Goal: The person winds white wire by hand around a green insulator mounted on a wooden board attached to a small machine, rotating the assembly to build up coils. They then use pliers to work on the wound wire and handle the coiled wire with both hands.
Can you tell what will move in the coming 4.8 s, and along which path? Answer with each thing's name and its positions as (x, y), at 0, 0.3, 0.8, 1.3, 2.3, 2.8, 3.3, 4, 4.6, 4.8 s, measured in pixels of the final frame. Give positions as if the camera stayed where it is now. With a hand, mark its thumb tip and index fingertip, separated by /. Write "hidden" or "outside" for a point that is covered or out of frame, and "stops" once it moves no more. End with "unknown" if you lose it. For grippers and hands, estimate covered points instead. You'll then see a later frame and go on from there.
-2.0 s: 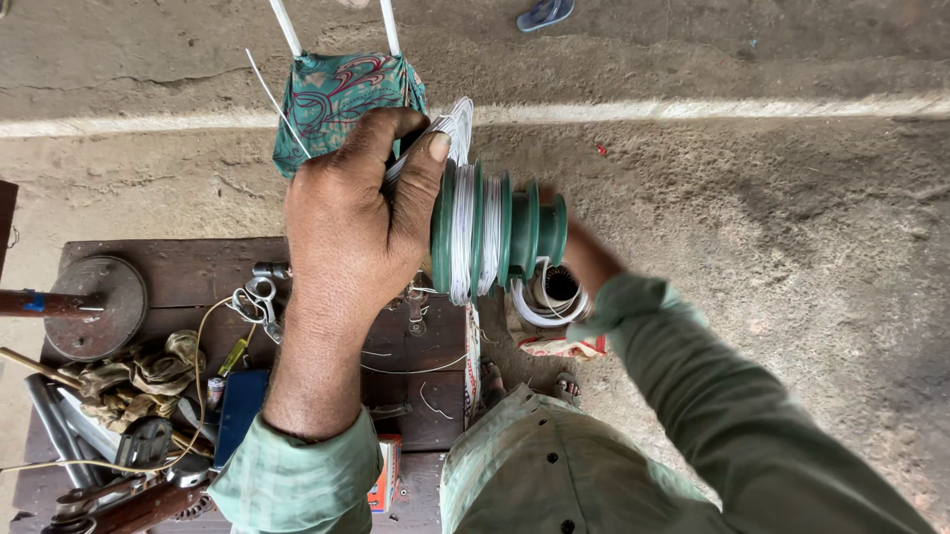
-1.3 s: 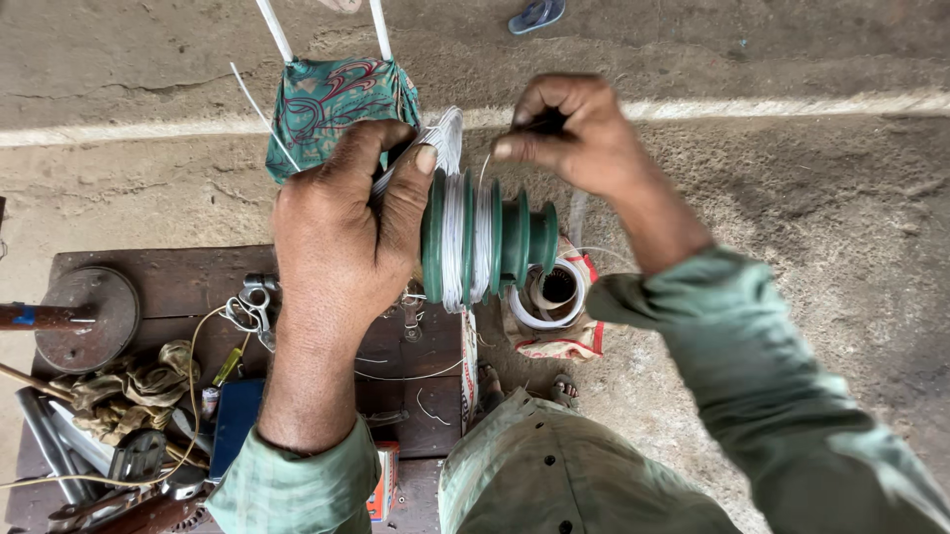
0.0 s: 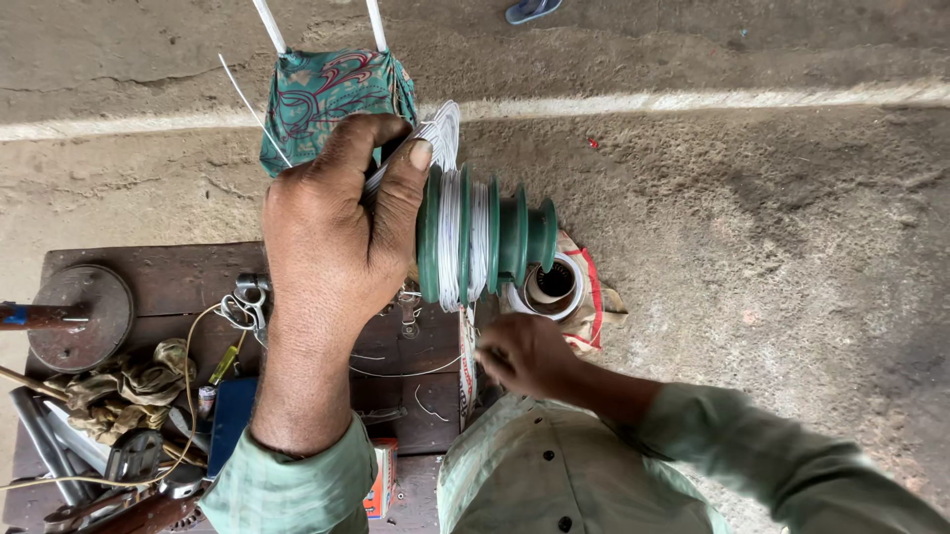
right hand: (475, 349)/(487, 351) (500, 200)/(535, 174) (478, 319)/(498, 331) (502, 127)/(528, 131) (492, 228)/(497, 238) (502, 277)/(530, 254) (485, 312)/(499, 324) (498, 210)/(495, 217) (499, 258)/(530, 227) (498, 168)/(510, 179)

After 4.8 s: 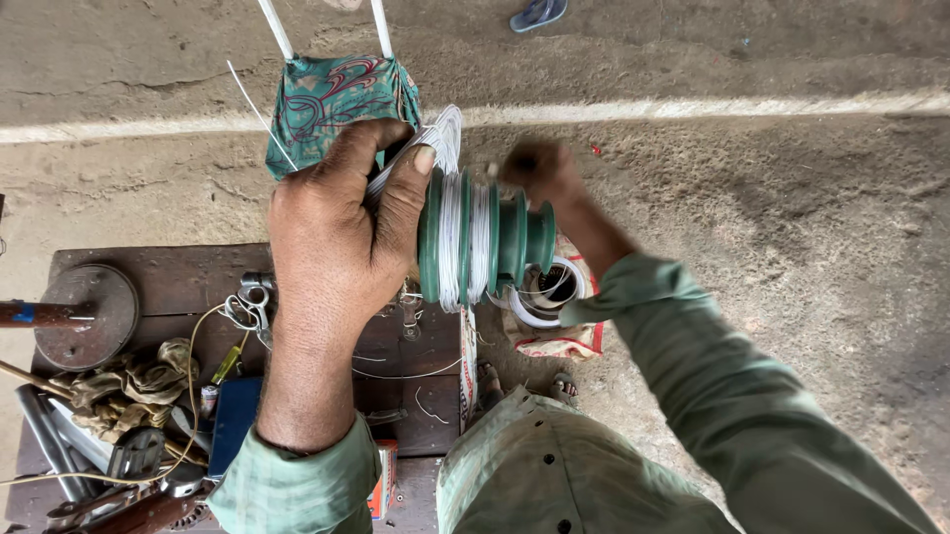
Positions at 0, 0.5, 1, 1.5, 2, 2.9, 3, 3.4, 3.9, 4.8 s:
green stepped winding form on wooden board: (478, 239) (478, 240) (479, 239) (476, 238) (483, 239) (477, 233) (469, 234) (467, 234) (479, 257) (445, 262)
coiled white wire: (479, 239) (479, 241) (481, 238) (480, 239) (489, 238) (434, 236) (418, 239) (389, 261) (437, 309) (378, 332)
left hand: (425, 153)/(404, 135) (422, 150)/(400, 132) (426, 150)/(404, 132) (427, 151)/(404, 131) (429, 150)/(408, 134) (435, 195)/(382, 170) (427, 194)/(368, 181) (434, 253)/(346, 251) (564, 321)/(543, 312) (440, 208)/(444, 222)
right hand: (500, 172)/(513, 183) (494, 368)/(515, 358) (503, 219)/(499, 225) (502, 285)/(538, 268) (482, 315)/(498, 323) (494, 228)/(489, 226) (494, 230)/(494, 232) (483, 225)/(498, 227) (492, 237)/(506, 239) (478, 220)/(483, 218)

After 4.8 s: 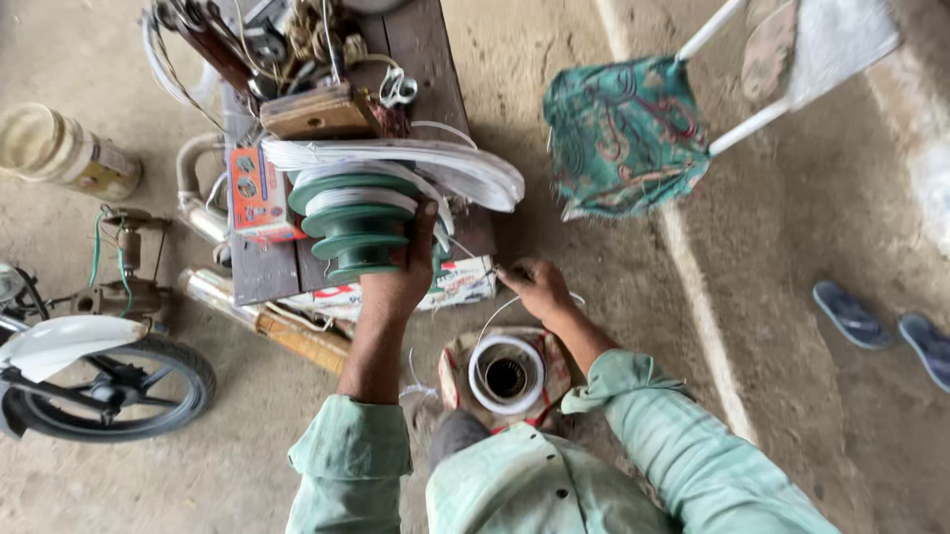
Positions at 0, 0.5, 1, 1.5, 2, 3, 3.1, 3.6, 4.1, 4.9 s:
green stepped winding form on wooden board: (356, 220) (355, 212) (349, 235) (330, 240) (341, 251) (330, 233) (332, 233) (323, 225) stops
coiled white wire: (361, 199) (358, 188) (336, 265) (326, 226) (342, 245) (332, 224) stops
large metal scissors: (393, 85) (393, 85) (393, 85) (393, 85) (374, 97) (524, 139) (538, 148) (524, 197) (500, 201) (490, 222)
left hand: (433, 212)/(429, 222) (431, 206)/(426, 210) (417, 214)/(412, 219) (408, 218)/(401, 232) (415, 226)/(402, 230) (407, 213)/(404, 224) (405, 209)/(402, 221) (402, 201)/(399, 218) (402, 206)/(401, 225) (401, 209)/(397, 223)
right hand: (494, 271)/(503, 278) (502, 269)/(512, 282) (500, 251)/(503, 251) (506, 252)/(502, 252) (404, 94)/(392, 102) (566, 145)/(552, 126) (576, 158)/(571, 142) (564, 204)/(536, 179) (543, 206)/(508, 185) (533, 219)/(505, 196)

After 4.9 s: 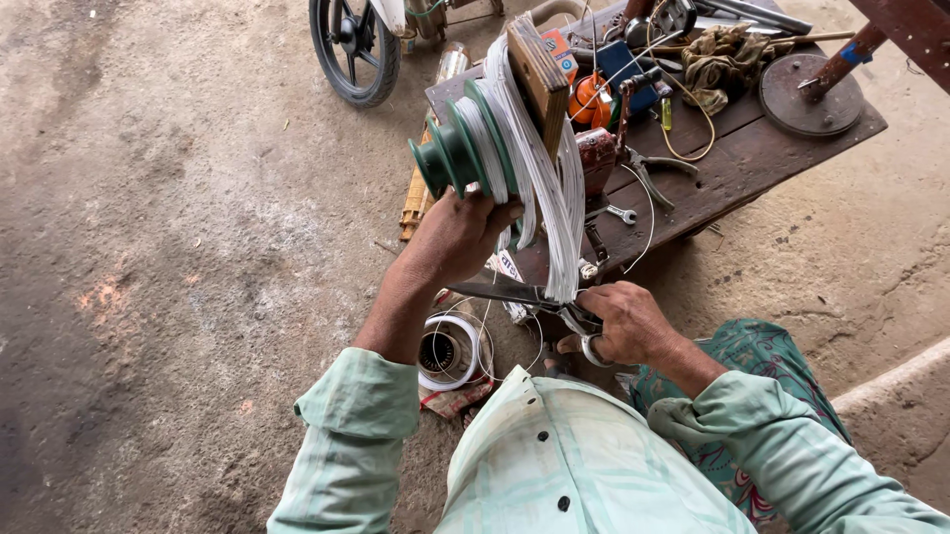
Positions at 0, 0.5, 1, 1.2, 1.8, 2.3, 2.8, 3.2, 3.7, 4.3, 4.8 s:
green stepped winding form on wooden board: (468, 147) (451, 166) (433, 176) (440, 174) (468, 158) (472, 156) stops
coiled white wire: (484, 148) (470, 162) (451, 177) (460, 175) (494, 166) (498, 168) (501, 170) (498, 167) (501, 167) stops
large metal scissors: (549, 303) (647, 332) (650, 220) (628, 212) (627, 203) stops
left hand: (516, 211)/(507, 212) (508, 222)/(497, 228) (495, 237)/(491, 229) (503, 241)/(499, 240) (500, 241)/(495, 223) (503, 223)/(505, 211) (498, 257)/(516, 226) (514, 255)/(530, 226) (522, 244)/(531, 221) (464, 221)/(473, 229) (502, 211)/(497, 216)
right hand: (569, 347)/(587, 312) (656, 370)/(677, 362) (642, 249)/(665, 249) (626, 218)/(635, 199) (565, 214)/(555, 205) (586, 213)/(553, 202) (579, 214)/(551, 207) (596, 245)/(553, 206) (614, 218)/(546, 199) (600, 207)/(541, 201) (602, 213)/(533, 191)

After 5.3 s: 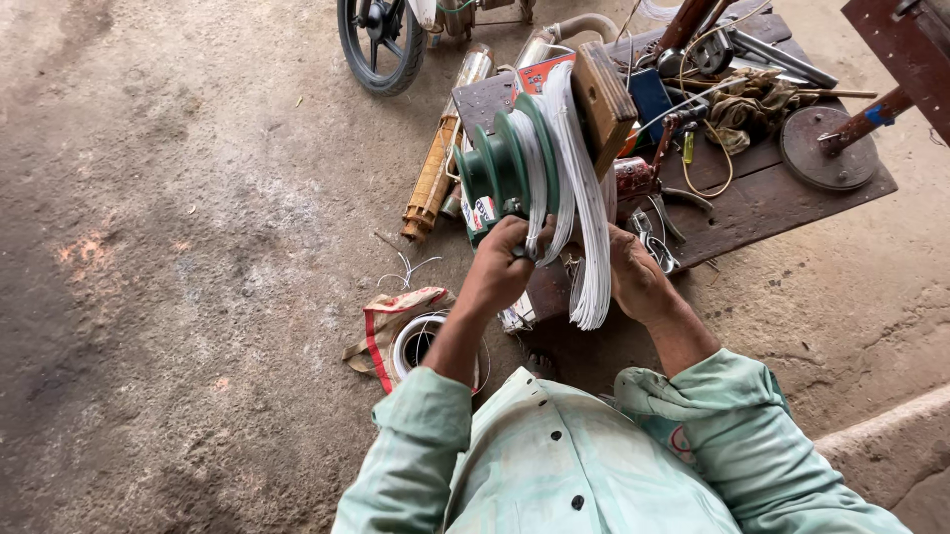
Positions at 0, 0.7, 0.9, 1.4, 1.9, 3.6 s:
green stepped winding form on wooden board: (508, 165) (502, 167) (488, 172) (447, 188) (466, 195) (466, 195)
coiled white wire: (533, 177) (520, 179) (498, 179) (441, 241) (444, 280) (444, 280)
short white wire piece: hidden hidden hidden (512, 166) (512, 166) (485, 176)
left hand: (541, 249)/(552, 239) (524, 252)/(538, 237) (506, 251)/(522, 255) (445, 279)/(465, 281) (420, 370)/(423, 355) (450, 431)/(446, 445)
right hand: (623, 235)/(567, 216) (677, 227)/(604, 220) (733, 201)/(705, 206) (621, 219)/(622, 217) (630, 180)/(639, 171) (488, 171)/(492, 176)

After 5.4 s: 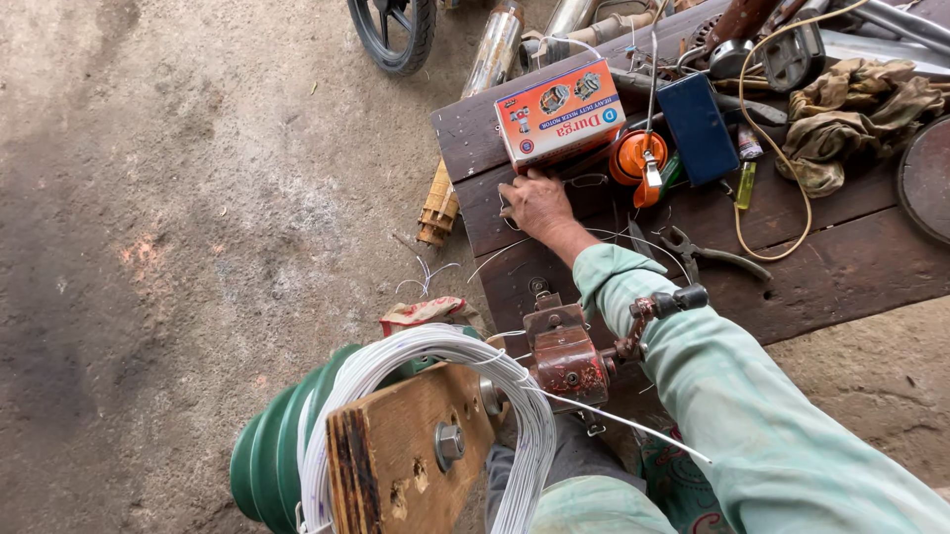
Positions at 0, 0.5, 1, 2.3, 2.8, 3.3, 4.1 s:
coiled white wire: (378, 408) (378, 408) (378, 408) (378, 408) (378, 408) (474, 288) (456, 289)
short white wire piece: (506, 217) (503, 224) (498, 224) outside (560, 430) (517, 415) (502, 414)
right hand: (502, 215)/(504, 191) (501, 218)/(487, 192) (509, 217)/(516, 208) outside (573, 452)/(578, 440) (543, 439)/(531, 415) (516, 443)/(497, 420)

